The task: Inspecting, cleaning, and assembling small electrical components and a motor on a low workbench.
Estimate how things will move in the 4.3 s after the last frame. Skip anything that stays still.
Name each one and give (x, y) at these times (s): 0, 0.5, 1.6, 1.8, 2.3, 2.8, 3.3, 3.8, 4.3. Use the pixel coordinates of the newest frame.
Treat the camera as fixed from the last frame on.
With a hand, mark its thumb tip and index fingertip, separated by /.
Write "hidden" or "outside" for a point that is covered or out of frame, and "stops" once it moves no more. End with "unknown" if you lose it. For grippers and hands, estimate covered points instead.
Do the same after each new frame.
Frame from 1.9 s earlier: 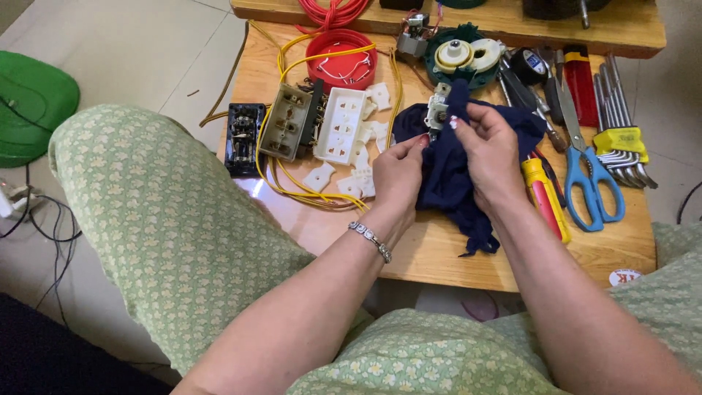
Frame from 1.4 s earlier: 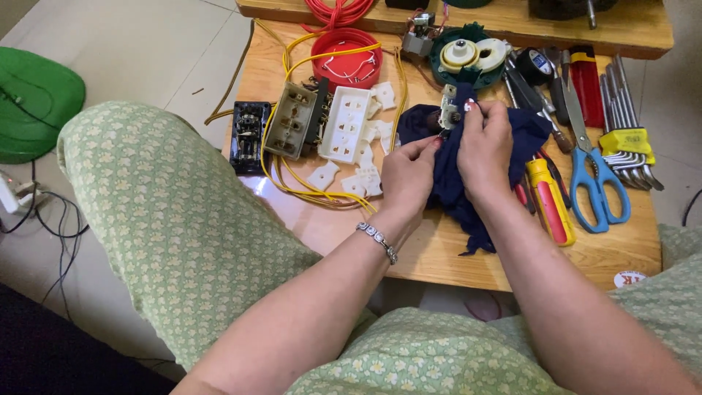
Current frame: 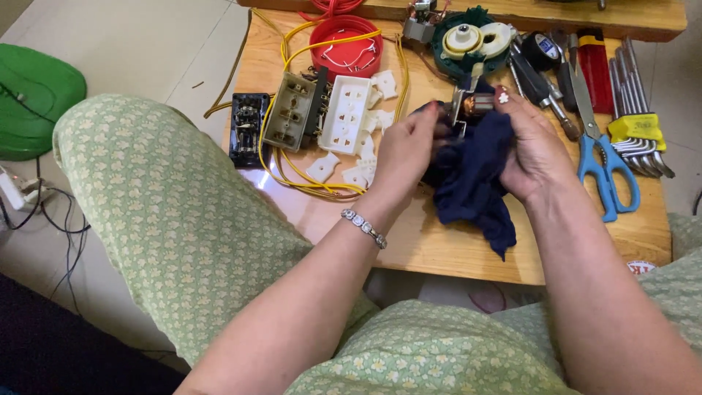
dark blue cloth: (472, 176) (469, 172) (474, 178) (468, 174) (475, 174) (469, 172) (471, 172) (476, 178) (455, 177)
motor rotor with metal bracket: (469, 104) (448, 98) (461, 106) (455, 103) (465, 103) (459, 101) (457, 98) (454, 105) (431, 87)
left hand: (444, 106)/(446, 117) (428, 105)/(435, 106) (464, 123)/(449, 101) (456, 111)/(441, 99) (463, 123)/(454, 96) (445, 107)/(445, 101) (436, 93)/(437, 118) (433, 104)/(437, 130) (417, 94)/(419, 99)
right hand: (503, 90)/(492, 95) (493, 118)/(472, 118) (497, 86)/(496, 115) (485, 92)/(484, 108) (500, 97)/(488, 108) (496, 95)/(496, 106) (481, 100)/(475, 88) (458, 117)/(474, 116) (448, 109)/(445, 102)

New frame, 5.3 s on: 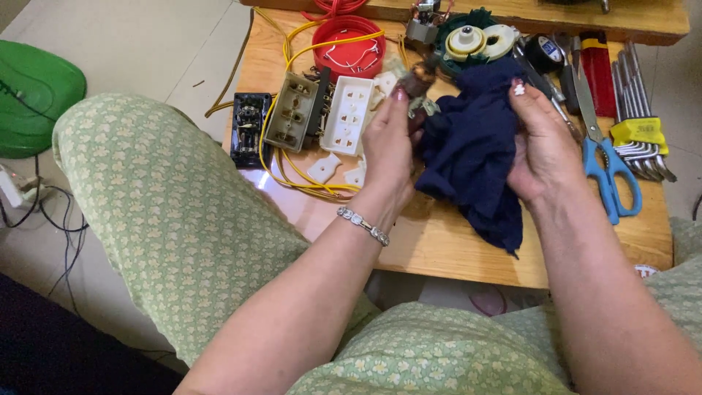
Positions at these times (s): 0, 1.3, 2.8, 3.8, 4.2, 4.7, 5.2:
dark blue cloth: (474, 154) (466, 172) (462, 163) (462, 177) (475, 170) (476, 184) (471, 185)
motor rotor with metal bracket: (416, 88) (482, 93) (493, 102) (473, 125) (501, 90) (407, 85) (393, 101)
left hand: (403, 98)/(417, 92) (445, 96)/(445, 106) (418, 103)/(432, 114) (430, 113)/(441, 113) (432, 121)/(444, 122) (444, 134)/(453, 139) (443, 130)/(443, 136)
right hand: (513, 92)/(505, 86) (496, 114)/(498, 89) (510, 109)/(513, 106) (497, 131)/(487, 128) (515, 102)/(509, 97) (425, 83)/(428, 97) (407, 96)/(419, 97)

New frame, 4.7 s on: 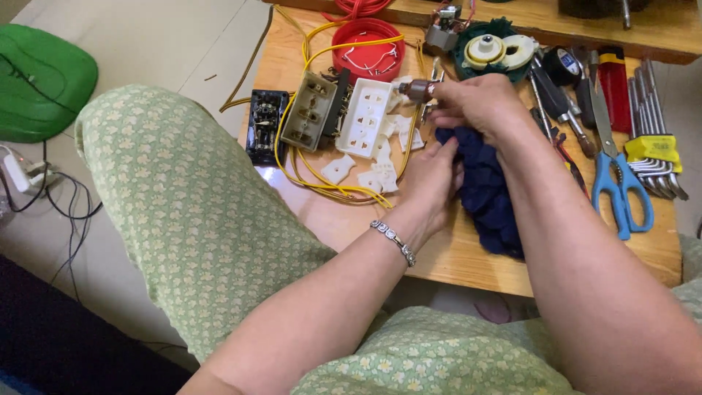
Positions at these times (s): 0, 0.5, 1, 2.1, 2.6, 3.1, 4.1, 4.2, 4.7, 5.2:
dark blue cloth: (485, 192) (479, 192) (478, 180) (495, 159) (500, 164) (531, 181) (531, 178) (529, 180) (518, 172) (486, 199)
motor rotor with metal bracket: (420, 90) (405, 105) stops
dark green gear housing with white gear: (494, 53) (494, 53) (494, 53) (497, 47) (490, 50) (512, 78) stops
cream round gear with hub: (485, 49) (485, 49) (485, 49) (485, 49) (478, 51) (500, 84) (493, 89) (495, 84) (486, 119) (487, 118)
left hand: (455, 140)/(464, 145) (454, 137)/(452, 142) (447, 104)/(443, 104) (462, 64)/(449, 58) (460, 68)/(437, 66) (489, 103)/(457, 102) (484, 119)/(478, 77) (488, 113)/(478, 70) (482, 149)/(469, 98) (485, 144)/(479, 102)
right hand: (438, 89)/(439, 102) (419, 100)/(430, 102) (473, 113)/(475, 115) (514, 100)/(517, 122) (508, 117)/(521, 141) (567, 154)/(583, 173) (590, 118)/(578, 143) (590, 115)/(572, 132) (560, 120)/(538, 119) (514, 135)/(505, 113)

